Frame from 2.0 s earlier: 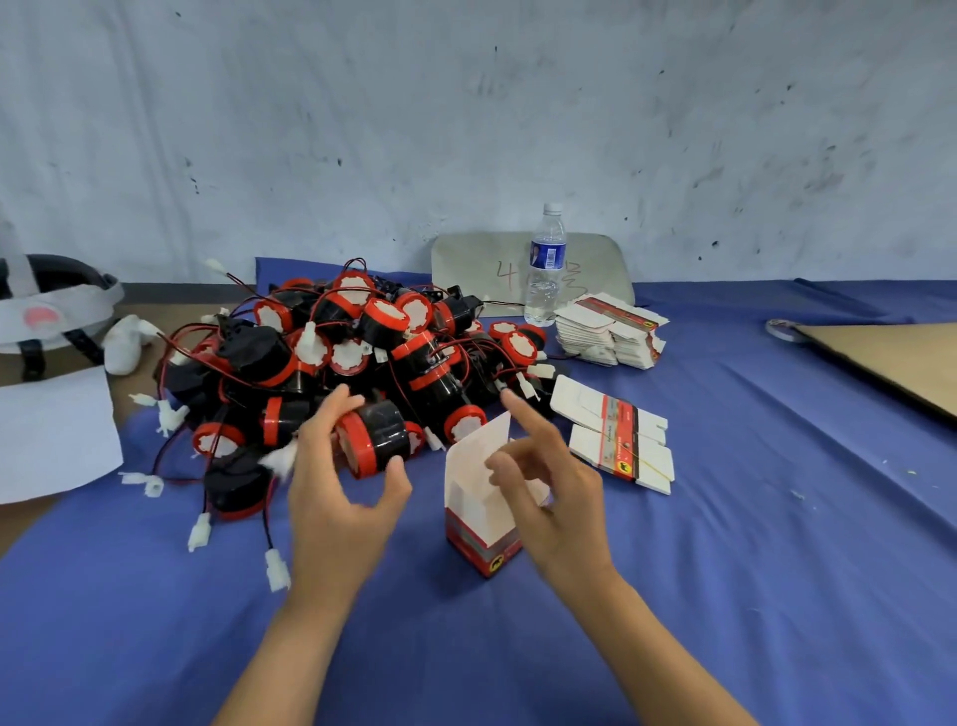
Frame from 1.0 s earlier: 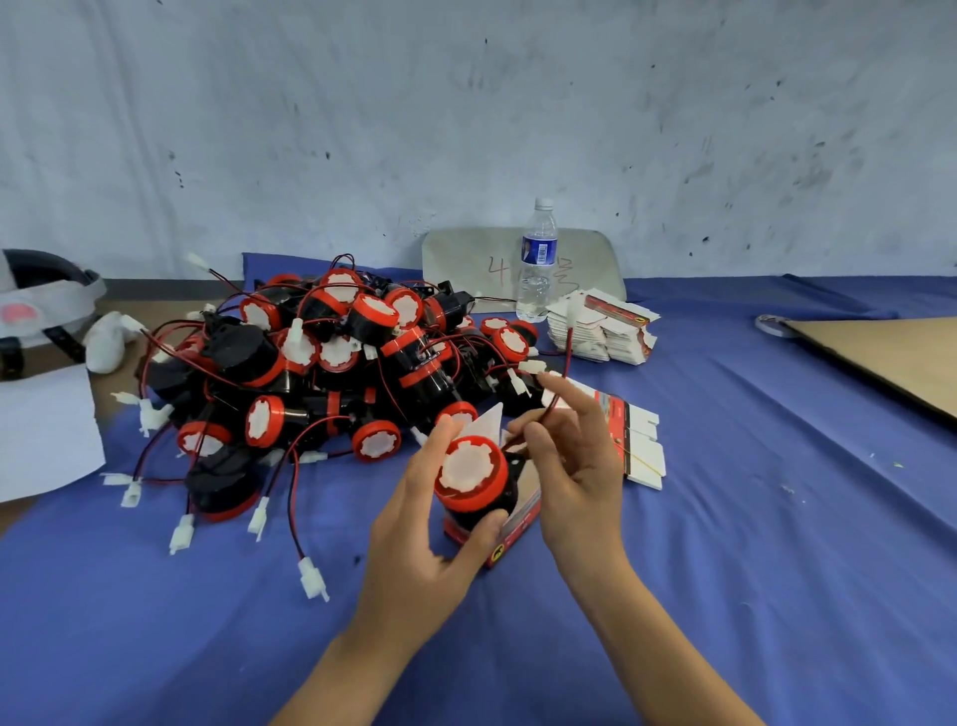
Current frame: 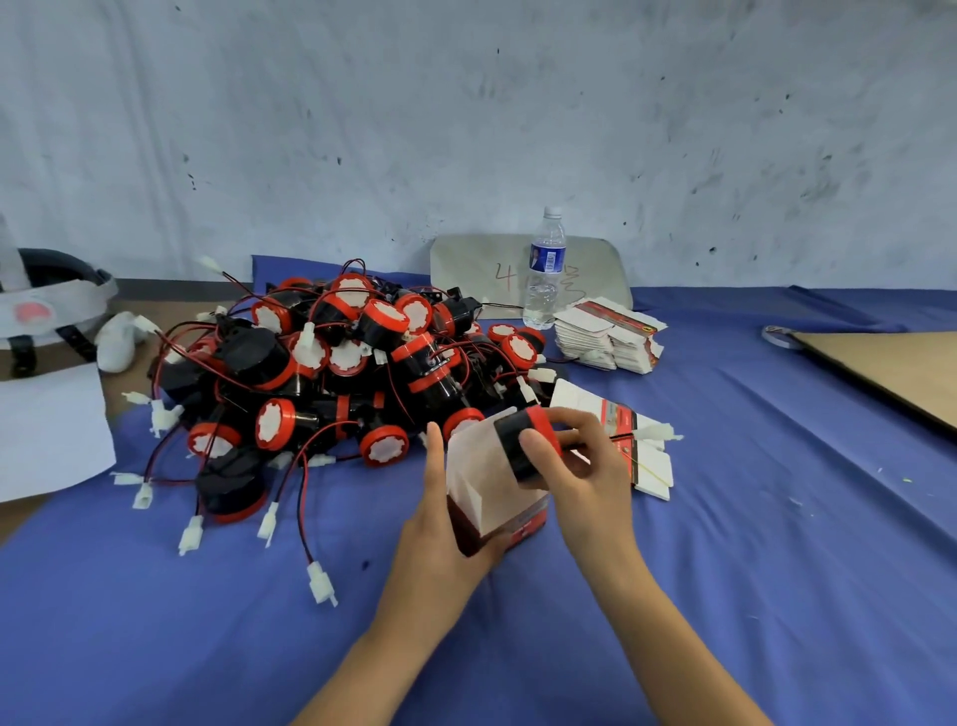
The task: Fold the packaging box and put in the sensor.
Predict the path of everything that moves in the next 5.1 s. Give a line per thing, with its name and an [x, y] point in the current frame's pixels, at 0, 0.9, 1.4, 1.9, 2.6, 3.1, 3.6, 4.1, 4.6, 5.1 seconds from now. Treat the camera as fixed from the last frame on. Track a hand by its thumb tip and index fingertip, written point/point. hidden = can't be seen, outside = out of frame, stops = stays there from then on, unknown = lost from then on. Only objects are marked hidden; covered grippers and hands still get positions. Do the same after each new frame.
red and black sensor with wire: [528, 442] [478, 505] [472, 488] [472, 488] [472, 487] [470, 486] [468, 486] [475, 484] hidden hidden
red and white packaging box: [493, 486] [481, 467] [478, 468] [486, 475] [486, 476] [483, 475] [481, 473] [484, 471] [483, 465] [484, 475]
left hand: [529, 531]/[419, 420] [498, 528]/[486, 437] [472, 516]/[487, 453] [479, 511]/[487, 467] [478, 512]/[488, 470] [477, 511]/[487, 468] [475, 508]/[486, 467] [467, 518]/[485, 472] [511, 535]/[515, 467] [514, 538]/[521, 490]
right hand: [521, 434]/[533, 415] [488, 486]/[470, 483] [509, 480]/[485, 452] [521, 450]/[513, 425] [515, 459]/[509, 434] [507, 482]/[498, 467] [494, 472]/[507, 494] [488, 477]/[498, 489] [523, 488]/[487, 414] [525, 469]/[517, 426]

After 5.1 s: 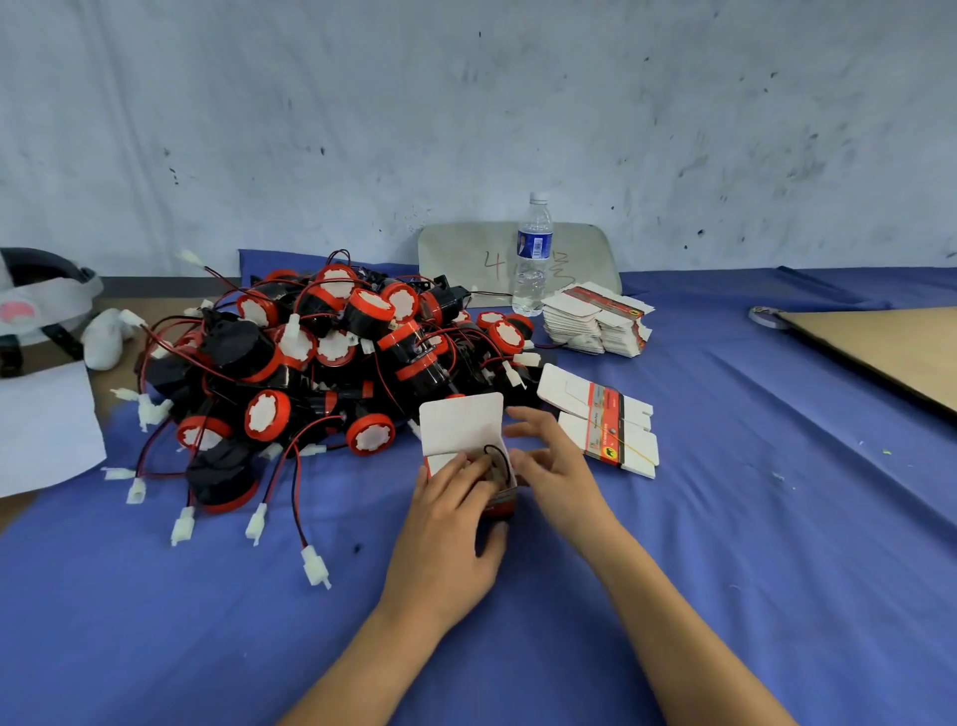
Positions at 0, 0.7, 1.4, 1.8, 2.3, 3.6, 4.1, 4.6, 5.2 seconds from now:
red and white packaging box: [468, 457] [494, 498] [491, 488] [478, 483] [473, 484] [485, 487] [484, 489] [486, 486] [478, 490]
left hand: [502, 519]/[508, 472] [512, 516]/[510, 481] [510, 513]/[509, 499] [471, 498]/[477, 495] [437, 471]/[442, 462] [454, 464]/[462, 439] [447, 469]/[470, 462] [442, 466]/[466, 464] [464, 467]/[456, 453]
right hand: [512, 452]/[503, 410] [485, 451]/[476, 457] [490, 447]/[474, 425] [474, 466]/[458, 443] [469, 475]/[456, 451] [496, 464]/[469, 471] [495, 487]/[469, 466] [489, 490]/[468, 448] [484, 515]/[474, 416]

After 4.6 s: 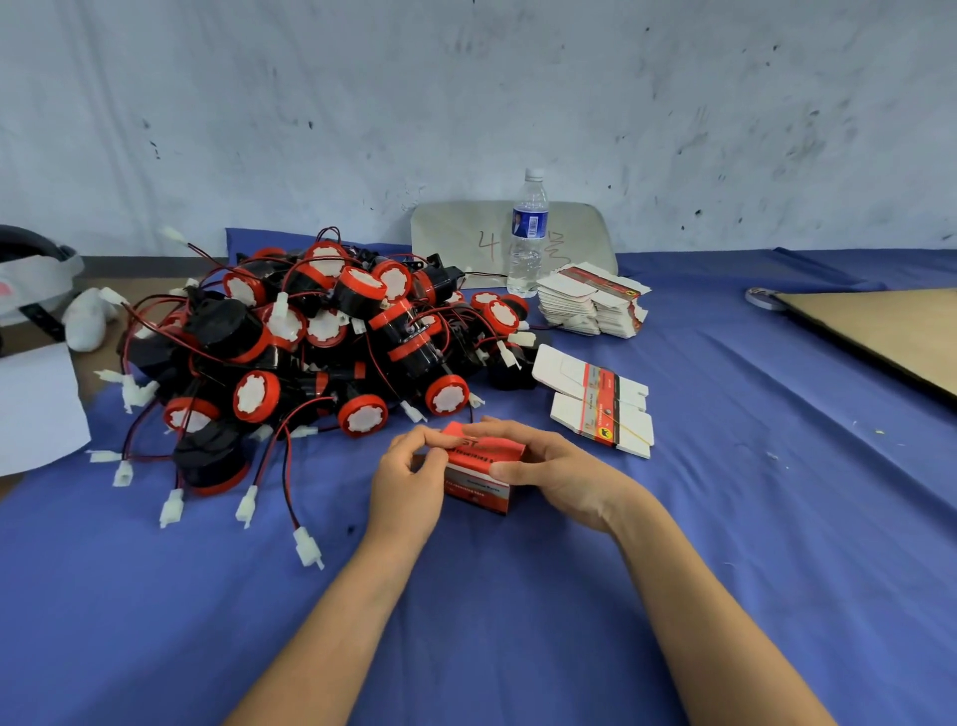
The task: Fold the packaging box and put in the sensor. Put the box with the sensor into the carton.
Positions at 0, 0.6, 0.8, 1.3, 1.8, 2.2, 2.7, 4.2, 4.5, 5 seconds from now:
red and white packaging box: [480, 467] [472, 470] [470, 462] [465, 448] [469, 469] [475, 454] [766, 442] hidden hidden hidden
small stack of flat packaging boxes: [597, 401] [597, 401] [597, 401] [597, 401] [597, 401] [597, 401] [597, 401] [604, 395] [617, 392] [634, 375]
left hand: [436, 447]/[460, 445] [458, 448]/[450, 433] [450, 442]/[428, 442] [465, 443]/[451, 429] [459, 439]/[458, 436] [459, 432]/[433, 405] [460, 453]/[478, 452] [479, 484]/[501, 492] stops
right hand: [484, 471]/[462, 428] [478, 496]/[468, 396] [471, 458]/[487, 393] [484, 421]/[472, 412] [484, 414]/[471, 436] [478, 422]/[471, 405] [728, 445]/[748, 450] [610, 431]/[616, 398] [567, 426]/[626, 406] [638, 406]/[632, 400]

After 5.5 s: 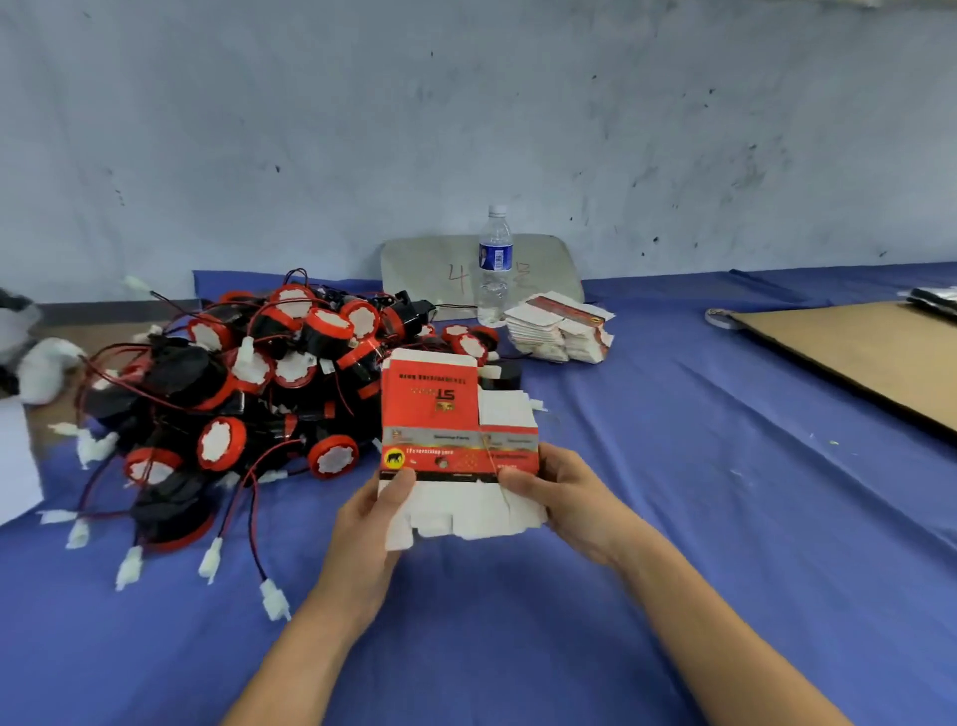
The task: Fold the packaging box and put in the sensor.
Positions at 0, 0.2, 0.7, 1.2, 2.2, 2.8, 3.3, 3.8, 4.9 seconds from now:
small stack of flat packaging boxes: [458, 449] [464, 455] [465, 470] [430, 456] [478, 492] [431, 462] [462, 467] [611, 399] [645, 450]
red and white packaging box: hidden hidden hidden hidden hidden hidden [443, 471] [374, 439] [436, 494]
thin rubber band: [492, 461] [497, 471] [496, 475] [464, 457] [631, 394] [633, 438] [635, 469] hidden hidden
left hand: [420, 472]/[434, 460] [424, 489]/[437, 474] [435, 514]/[450, 482] [415, 479]/[426, 461] [458, 524]/[466, 496] [402, 477]/[407, 461] [399, 472]/[414, 463] [327, 462]/[334, 463] [423, 468]/[474, 450]
right hand: [496, 477]/[481, 454] [501, 479]/[484, 463] [544, 486]/[493, 475] [536, 478]/[514, 465] [608, 398]/[601, 380] [697, 418]/[685, 430] [507, 449]/[475, 461] [670, 411]/[659, 399] [457, 537]/[432, 442]

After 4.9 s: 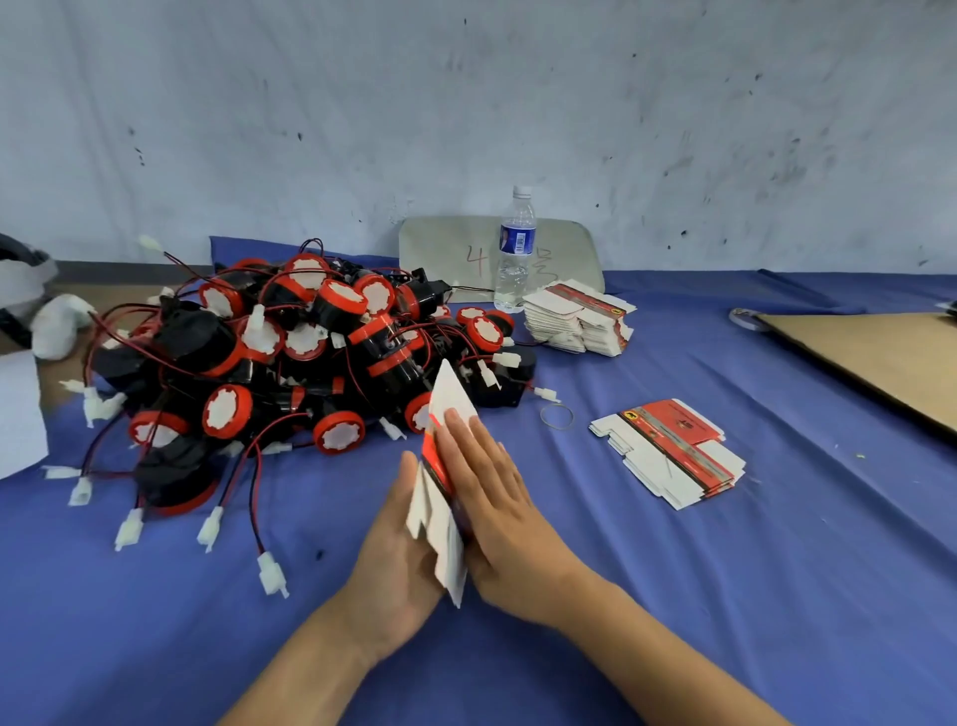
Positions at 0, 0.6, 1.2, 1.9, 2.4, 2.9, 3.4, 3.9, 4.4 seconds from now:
red and white packaging box: [443, 479] [448, 484] [489, 446] [488, 481] [477, 457] [476, 476] [476, 481] [456, 486] [478, 501]
left hand: [432, 452]/[485, 436] [367, 427]/[439, 407] [445, 436]/[455, 422] [517, 536]/[462, 419] [535, 534]/[435, 404] [456, 485]/[437, 414] [439, 486]/[441, 421] [423, 491]/[401, 396] [470, 483]/[478, 457]
right hand: [461, 524]/[442, 424] [416, 549]/[481, 410] [518, 445]/[596, 354] [520, 440]/[475, 431] [481, 460]/[493, 396] [517, 443]/[488, 432] [518, 452]/[516, 416] [486, 463]/[466, 467] [514, 446]/[476, 463]

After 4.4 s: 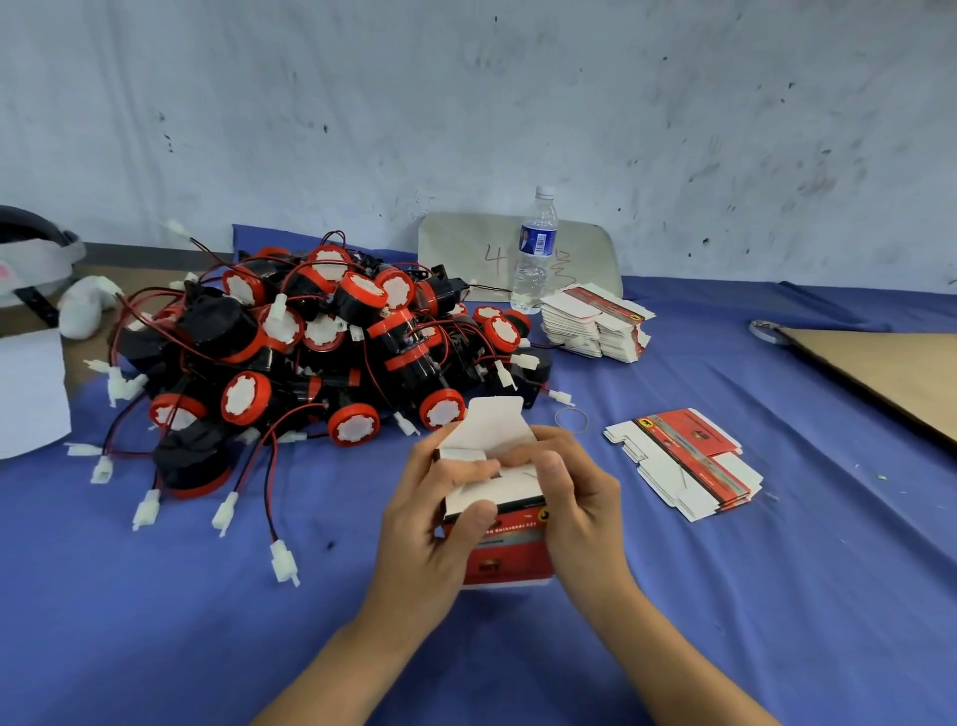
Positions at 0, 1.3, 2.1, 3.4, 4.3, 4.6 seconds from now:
red and white packaging box: [495, 501] [498, 487] [490, 481] [514, 469] [528, 449] [528, 449]
red and black sensor with wire: [353, 422] [353, 422] [353, 422] [367, 423] [546, 430] [462, 472]
red and black sensor with wire: [250, 397] [250, 397] [250, 397] [253, 415] [250, 444] [250, 444]
left hand: [489, 482]/[496, 457] [536, 551]/[465, 403] [517, 546]/[446, 395] [329, 466]/[309, 462] [486, 497]/[488, 453] [497, 489]/[467, 407]
right hand: [533, 447]/[494, 463] [498, 475]/[492, 418] [511, 493]/[506, 400] [518, 477]/[489, 460] [496, 474]/[523, 429] [469, 507]/[446, 446]

